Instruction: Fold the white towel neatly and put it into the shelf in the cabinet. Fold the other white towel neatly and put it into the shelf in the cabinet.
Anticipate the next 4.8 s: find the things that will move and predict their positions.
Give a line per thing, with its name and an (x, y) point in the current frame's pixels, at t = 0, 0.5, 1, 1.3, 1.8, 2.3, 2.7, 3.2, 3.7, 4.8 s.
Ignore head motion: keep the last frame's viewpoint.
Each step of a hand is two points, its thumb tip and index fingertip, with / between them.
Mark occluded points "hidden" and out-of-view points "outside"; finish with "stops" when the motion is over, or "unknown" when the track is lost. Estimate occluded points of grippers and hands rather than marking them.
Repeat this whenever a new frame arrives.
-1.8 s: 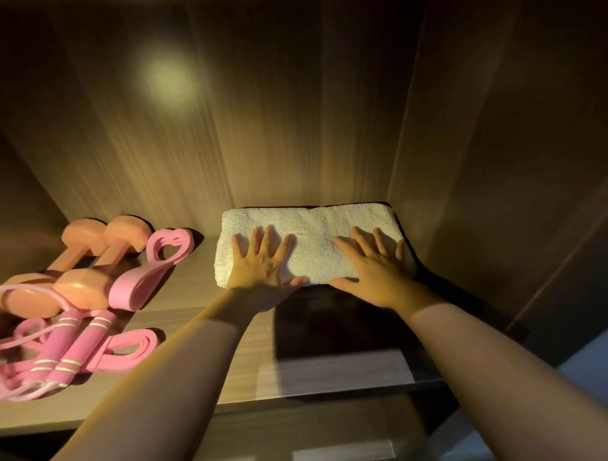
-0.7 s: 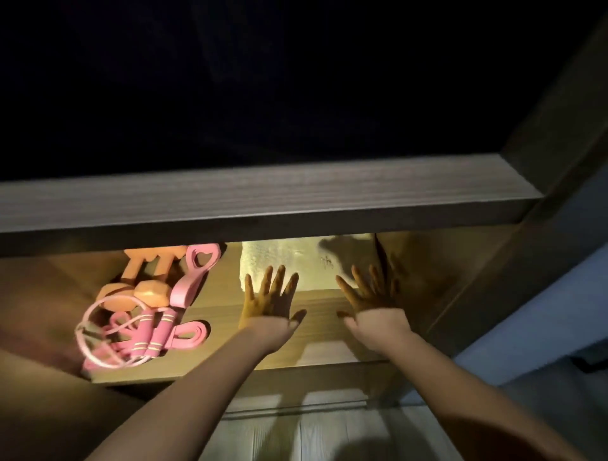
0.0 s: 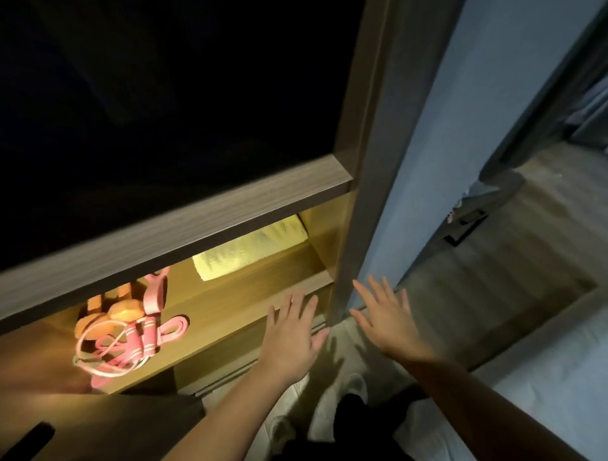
large white towel with black label: hidden (473, 156) (473, 156) (473, 156) (473, 156) (467, 134) (516, 89) outside outside outside
left hand: (328, 324)/(316, 292) (467, 270)/(456, 247) (525, 208)/(514, 191) (513, 181)/(498, 165) (475, 163)/(455, 145) (459, 144)/(452, 140) (502, 58)/(507, 48) outside outside outside
right hand: (352, 304)/(355, 277) (490, 272)/(494, 251) (538, 220)/(547, 205) (530, 191)/(535, 176) (492, 156)/(483, 130) (480, 138)/(473, 137) (499, 95)/(495, 80) outside outside outside

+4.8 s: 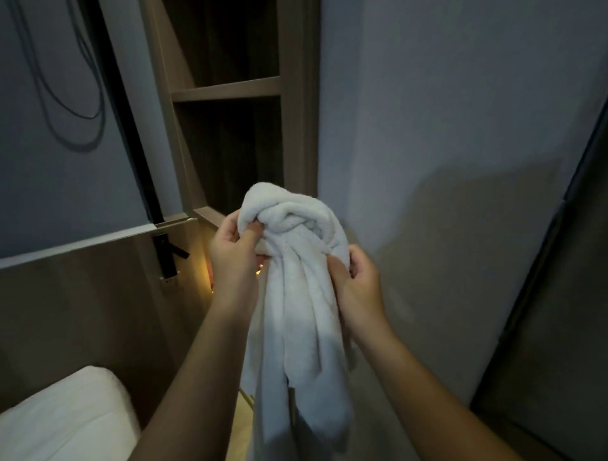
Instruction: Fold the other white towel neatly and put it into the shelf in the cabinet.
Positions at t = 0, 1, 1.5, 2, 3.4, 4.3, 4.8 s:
large white towel with black label: (296, 318) (217, 271) (205, 280) (162, 325) (132, 419) (145, 438) (141, 439)
left hand: (259, 217)/(260, 209) (206, 227)/(211, 221) (211, 246)/(213, 241) (163, 271)/(167, 268) (168, 387)/(170, 386) (169, 405)/(182, 399) (165, 409)/(168, 405)
right hand: (325, 257)/(325, 261) (232, 249)/(230, 248) (222, 272)/(222, 276) (186, 298)/(184, 302) (167, 404)/(172, 402) (185, 421)/(188, 437) (178, 426)/(182, 431)

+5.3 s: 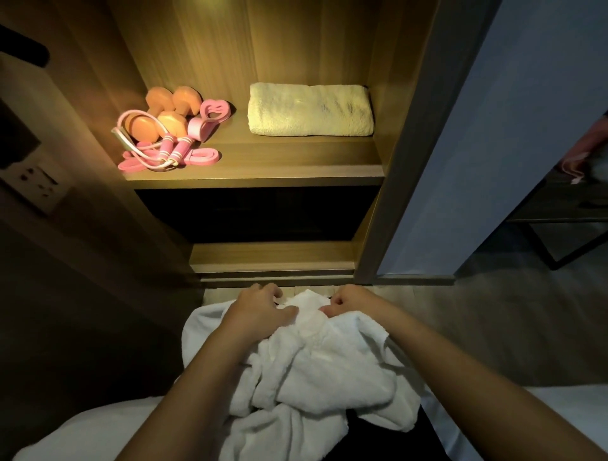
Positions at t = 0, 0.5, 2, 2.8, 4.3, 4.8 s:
large white towel with black label: (309, 375) (307, 368) (322, 227) (307, 234) (279, 234) (252, 220)
left hand: (295, 304)/(284, 295) (292, 295)/(279, 296) (302, 69)/(308, 63) (297, 96)/(271, 125) (275, 122)/(276, 125) (124, 55)/(136, 62)
right hand: (320, 308)/(331, 318) (311, 304)/(314, 294) (320, 67)/(316, 82) (337, 99)/(334, 127) (286, 135)/(294, 142) (349, 148)/(335, 150)

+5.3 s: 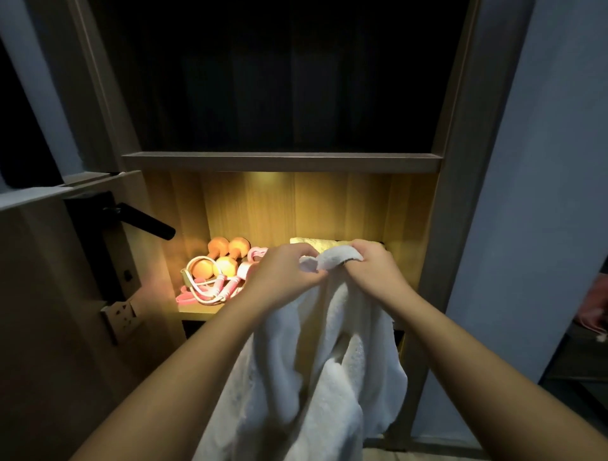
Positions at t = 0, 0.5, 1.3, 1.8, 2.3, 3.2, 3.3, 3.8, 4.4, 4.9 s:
large white towel with black label: (313, 366) (318, 324) (307, 319) (310, 306) (315, 324) (319, 323) (320, 323) (285, 346) (317, 352) (345, 356)
left hand: (325, 268)/(318, 269) (271, 180)/(268, 205) (311, 194)/(306, 208) (275, 164)/(277, 185) (308, 204)/(303, 193) (273, 197)/(269, 218) (266, 197)/(265, 219) (262, 215)/(257, 236) (297, 208)/(280, 213) (326, 222)/(331, 239)
right hand: (346, 255)/(338, 262) (350, 229)/(356, 231) (345, 197)/(339, 204) (368, 205)/(360, 208) (368, 195)/(360, 209) (414, 252)/(407, 255) (415, 253)/(409, 259) (372, 240)/(345, 230) (364, 225)/(361, 227) (348, 232)/(342, 239)

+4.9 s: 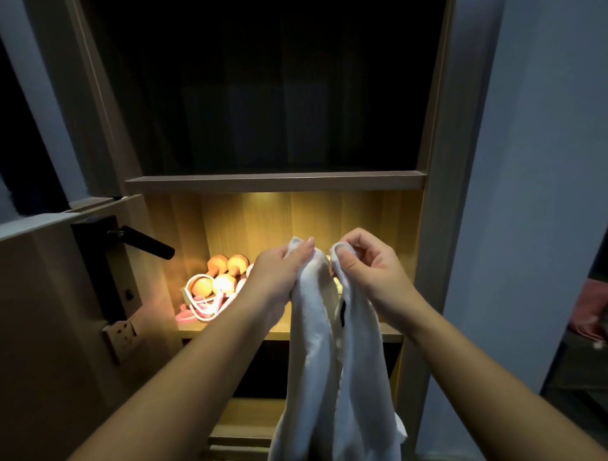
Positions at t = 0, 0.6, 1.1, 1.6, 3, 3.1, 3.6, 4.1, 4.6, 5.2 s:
large white towel with black label: (334, 366) (332, 404) (338, 422) (329, 333) (345, 317) (348, 315) (367, 313) (382, 320) (340, 295) (352, 381)
left hand: (315, 239)/(320, 255) (308, 315)/(319, 321) (332, 359)/(331, 350) (315, 214)/(324, 209) (335, 230)/(323, 223) (345, 253)/(334, 248) (341, 274)/(341, 277) (340, 276)/(338, 282) (298, 174)/(296, 181) (320, 271)/(323, 288)
right hand: (334, 249)/(329, 255) (331, 308)/(328, 315) (343, 337)/(334, 346) (327, 226)/(331, 229) (337, 206)/(336, 218) (347, 189)/(344, 201) (379, 165)/(373, 176) (412, 161)/(406, 172) (428, 164)/(416, 171) (406, 217)/(381, 259)

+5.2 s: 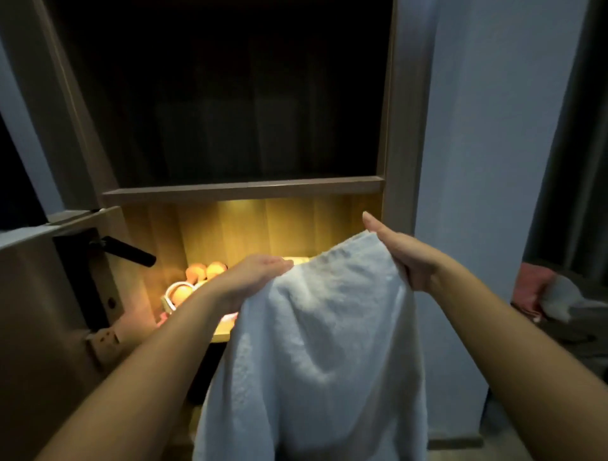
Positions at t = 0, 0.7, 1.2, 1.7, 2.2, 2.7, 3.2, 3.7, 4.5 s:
large white towel with black label: (323, 356) outside outside outside outside outside outside outside outside
left hand: (292, 266)/(296, 280) outside outside outside outside (271, 460)/outside outside (301, 446)/outside outside
right hand: (359, 216)/(345, 253) outside/(329, 458) outside outside outside outside outside (366, 458)/(370, 457) outside

